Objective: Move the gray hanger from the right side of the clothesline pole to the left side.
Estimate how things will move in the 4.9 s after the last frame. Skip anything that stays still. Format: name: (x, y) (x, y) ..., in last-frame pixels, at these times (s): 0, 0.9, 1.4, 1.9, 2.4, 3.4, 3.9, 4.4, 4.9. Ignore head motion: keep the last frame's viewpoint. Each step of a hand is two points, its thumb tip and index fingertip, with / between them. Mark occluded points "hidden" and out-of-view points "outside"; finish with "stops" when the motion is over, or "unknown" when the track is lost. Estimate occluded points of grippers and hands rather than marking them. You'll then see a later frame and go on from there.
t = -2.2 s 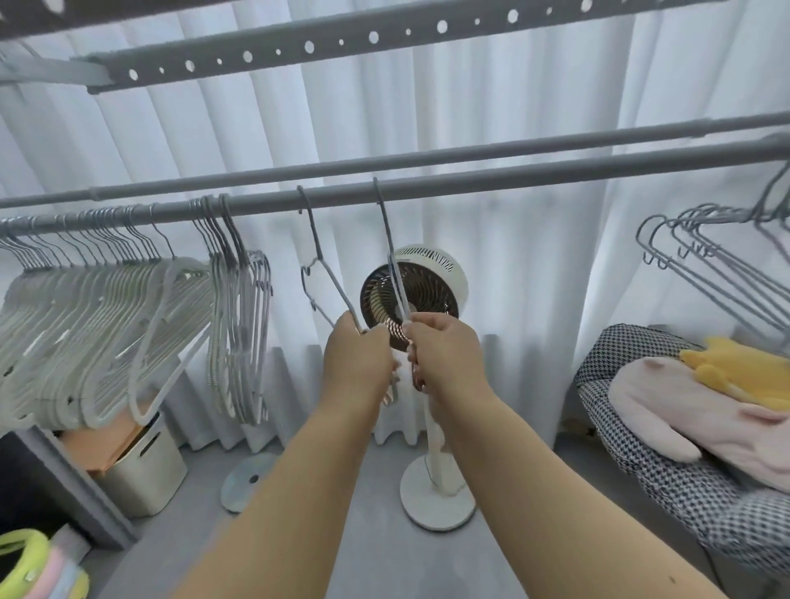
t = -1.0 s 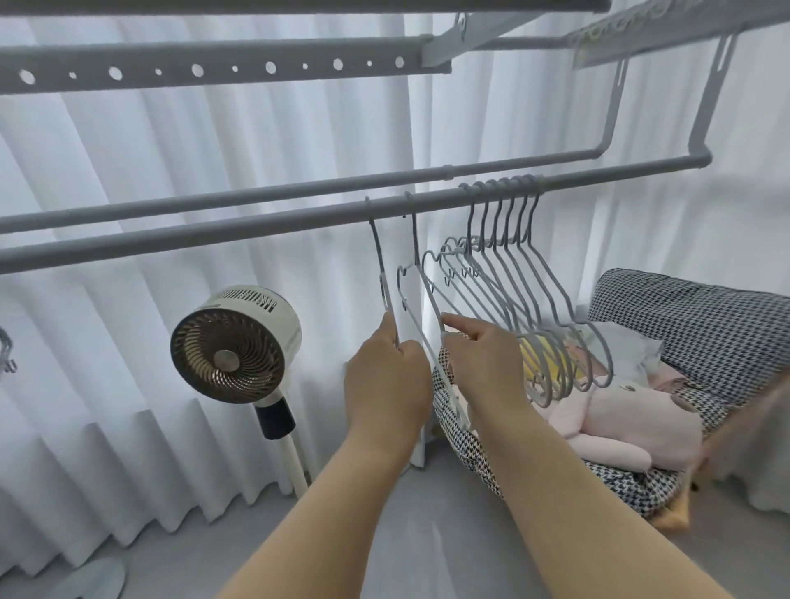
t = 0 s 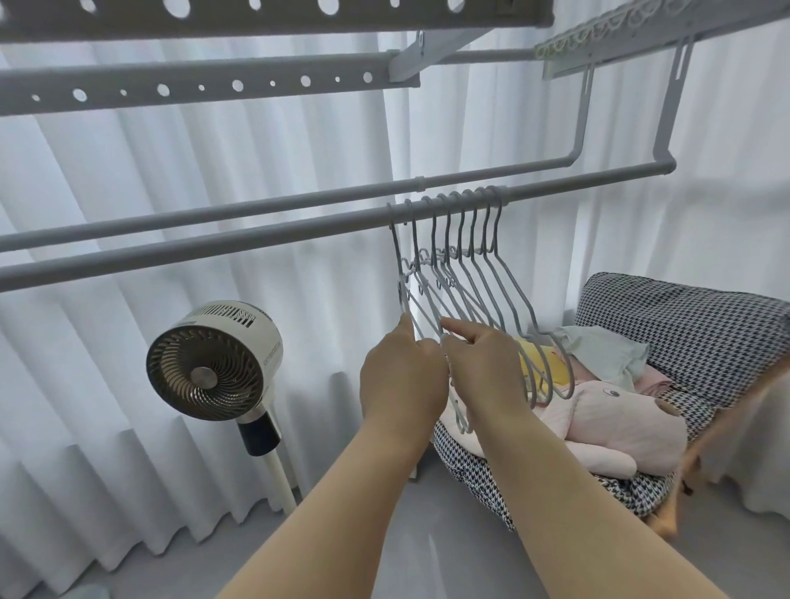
gray wire hanger: (405, 296) (409, 299) (409, 305) (426, 311) stops
left hand: (417, 345)/(414, 311) (423, 335)/(408, 304) (419, 322)/(432, 359) (235, 348)/(252, 384) outside outside outside outside outside
right hand: (445, 335)/(438, 315) (443, 323)/(441, 319) (454, 307)/(454, 352) (260, 317)/(270, 365) outside outside outside outside outside

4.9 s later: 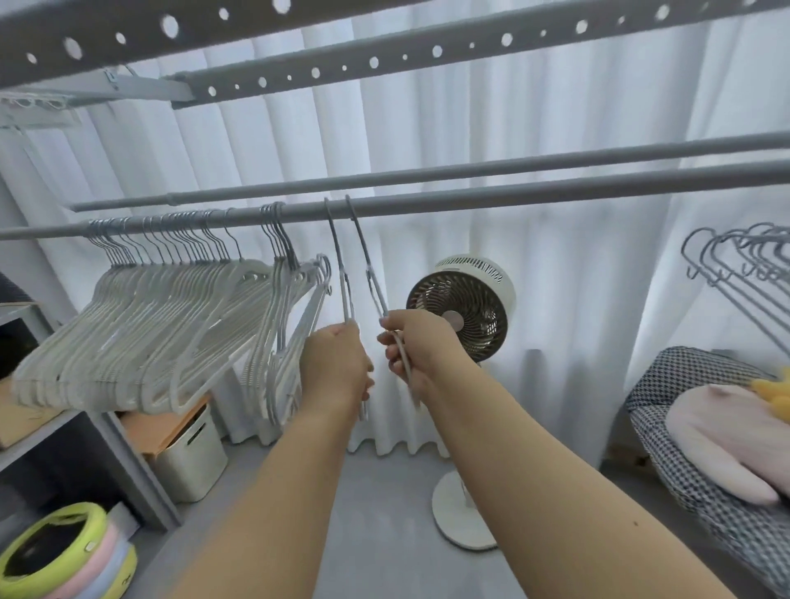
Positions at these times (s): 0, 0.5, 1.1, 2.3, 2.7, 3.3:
gray wire hanger: (380, 303) (552, 305) (740, 300) outside outside outside
gray wire hanger: (347, 296) (512, 294) (683, 280) outside outside outside
left hand: (347, 335)/(360, 349) (502, 309)/(520, 346) (688, 305)/(668, 297) outside outside outside
right hand: (382, 327)/(381, 326) (551, 326)/(551, 299) (734, 342)/(744, 295) outside outside outside

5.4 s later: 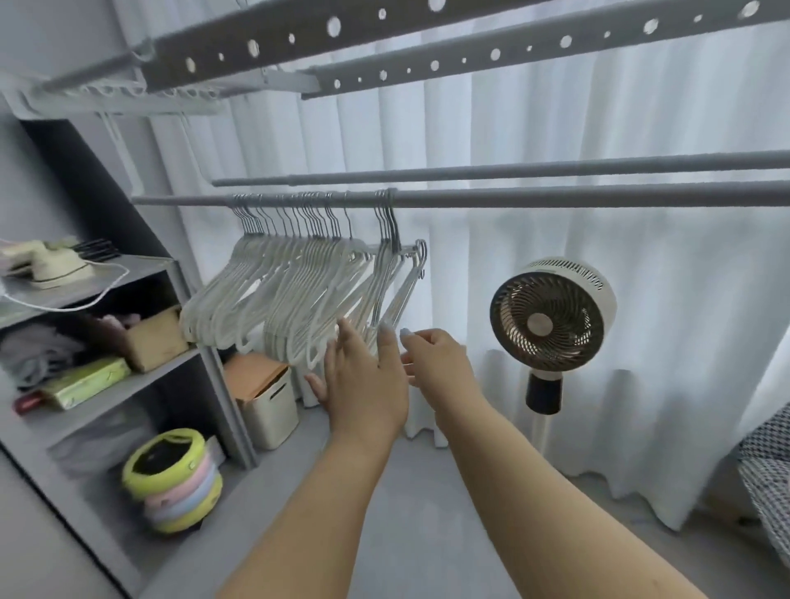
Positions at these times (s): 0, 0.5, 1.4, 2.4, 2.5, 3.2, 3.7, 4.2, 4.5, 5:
gray wire hanger: (401, 290) (394, 288) (458, 289) (727, 320) (763, 321) outside outside outside outside outside
gray wire hanger: (388, 290) (375, 291) (437, 286) (690, 303) (727, 307) outside outside outside outside outside
left hand: (380, 324)/(337, 315) (365, 321)/(349, 317) (429, 320)/(441, 338) (688, 348)/(699, 374) (722, 351)/(757, 376) outside outside outside outside outside
right hand: (393, 328)/(396, 343) (366, 325)/(358, 329) (466, 325)/(457, 317) (739, 363)/(729, 330) (783, 373)/(771, 334) outside outside outside outside outside

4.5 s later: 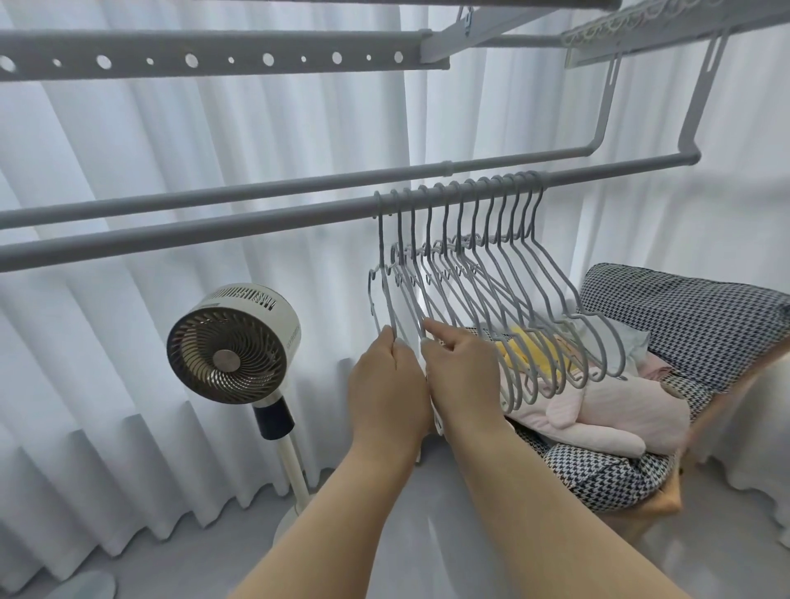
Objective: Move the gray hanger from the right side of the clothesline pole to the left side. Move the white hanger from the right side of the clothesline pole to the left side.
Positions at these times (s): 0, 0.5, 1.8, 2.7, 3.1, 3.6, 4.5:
gray wire hanger: (411, 304) (407, 307) (415, 306) (399, 319) stops
gray wire hanger: (386, 303) (382, 304) (392, 304) (381, 320) stops
left hand: (393, 342)/(385, 322) (385, 345)/(375, 322) (398, 339)/(394, 320) (321, 353)/(353, 393) (148, 403)/(158, 451) outside outside
right hand: (428, 340)/(423, 313) (423, 343)/(417, 317) (427, 338)/(423, 315) (390, 333)/(409, 332) (154, 391)/(161, 411) outside outside

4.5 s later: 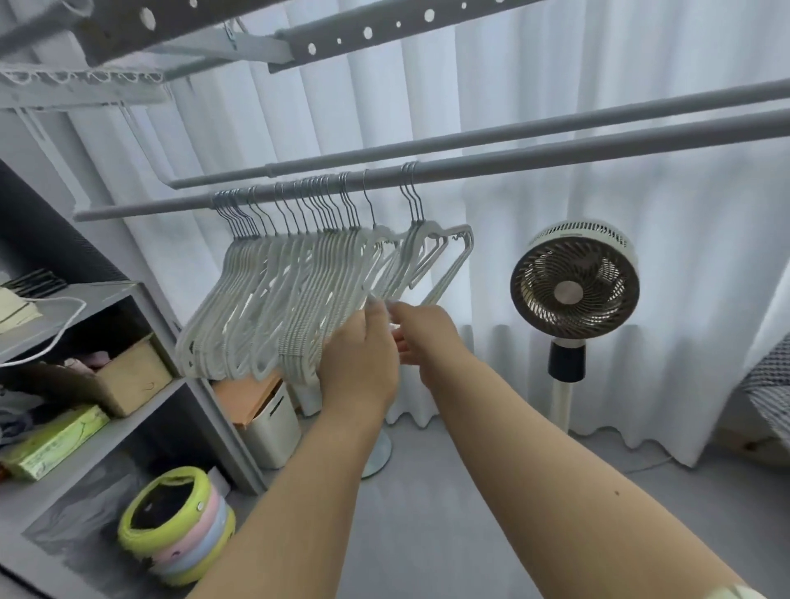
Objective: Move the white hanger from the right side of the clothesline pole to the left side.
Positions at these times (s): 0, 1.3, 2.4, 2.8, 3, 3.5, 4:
white plastic hanger: (432, 272) (475, 267) outside outside outside outside outside
white plastic hanger: (410, 269) (434, 271) (758, 245) outside outside outside outside
left hand: (366, 291)/(394, 325) (421, 309)/(425, 301) (787, 273)/outside outside outside outside outside
right hand: (385, 306)/(383, 327) (420, 296)/(425, 313) outside outside outside outside outside

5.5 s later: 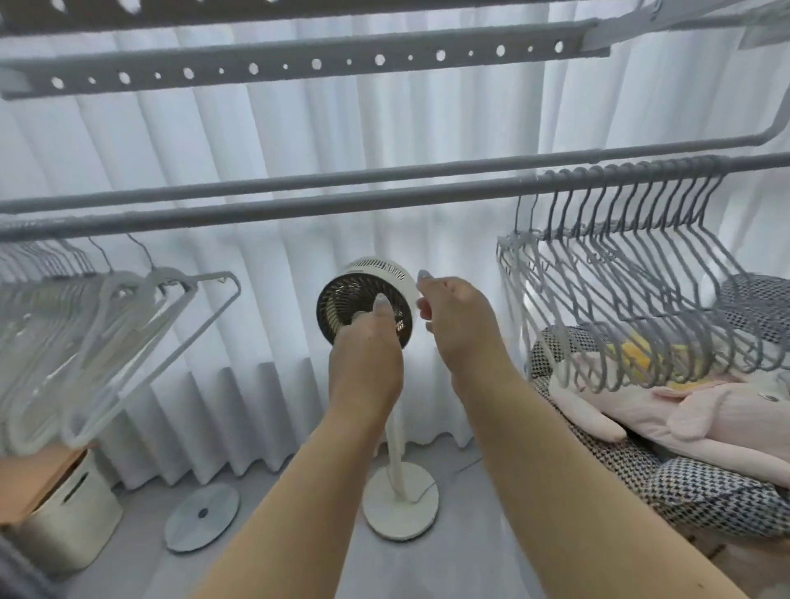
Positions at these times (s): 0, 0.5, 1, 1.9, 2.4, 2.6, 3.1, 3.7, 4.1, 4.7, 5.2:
white plastic hanger: (154, 340) (154, 340) (163, 323) (191, 319) (296, 306) (344, 302) (453, 289) (498, 283) (502, 283) stops
white plastic hanger: (105, 340) (105, 340) (91, 326) (131, 322) (239, 302) (292, 297) (415, 277) (475, 269) (484, 270) (492, 269) (493, 269)
left hand: (375, 311)/(390, 325) (41, 369)/(85, 380) (9, 359)/(52, 377) (111, 362)/(121, 338) (197, 350)/(222, 334) (263, 334)/(299, 323) (407, 310)/(417, 292) (488, 296)/(479, 281) (500, 297)/(490, 279) (509, 296)/(501, 277) (512, 296)/(504, 276)
right hand: (420, 271)/(413, 295) (133, 360)/(137, 387) (79, 375)/(95, 394) (171, 342)/(172, 347) (281, 328)/(274, 321) (344, 325)/(325, 325) (473, 310)/(464, 299) (533, 298)/(525, 287) stops

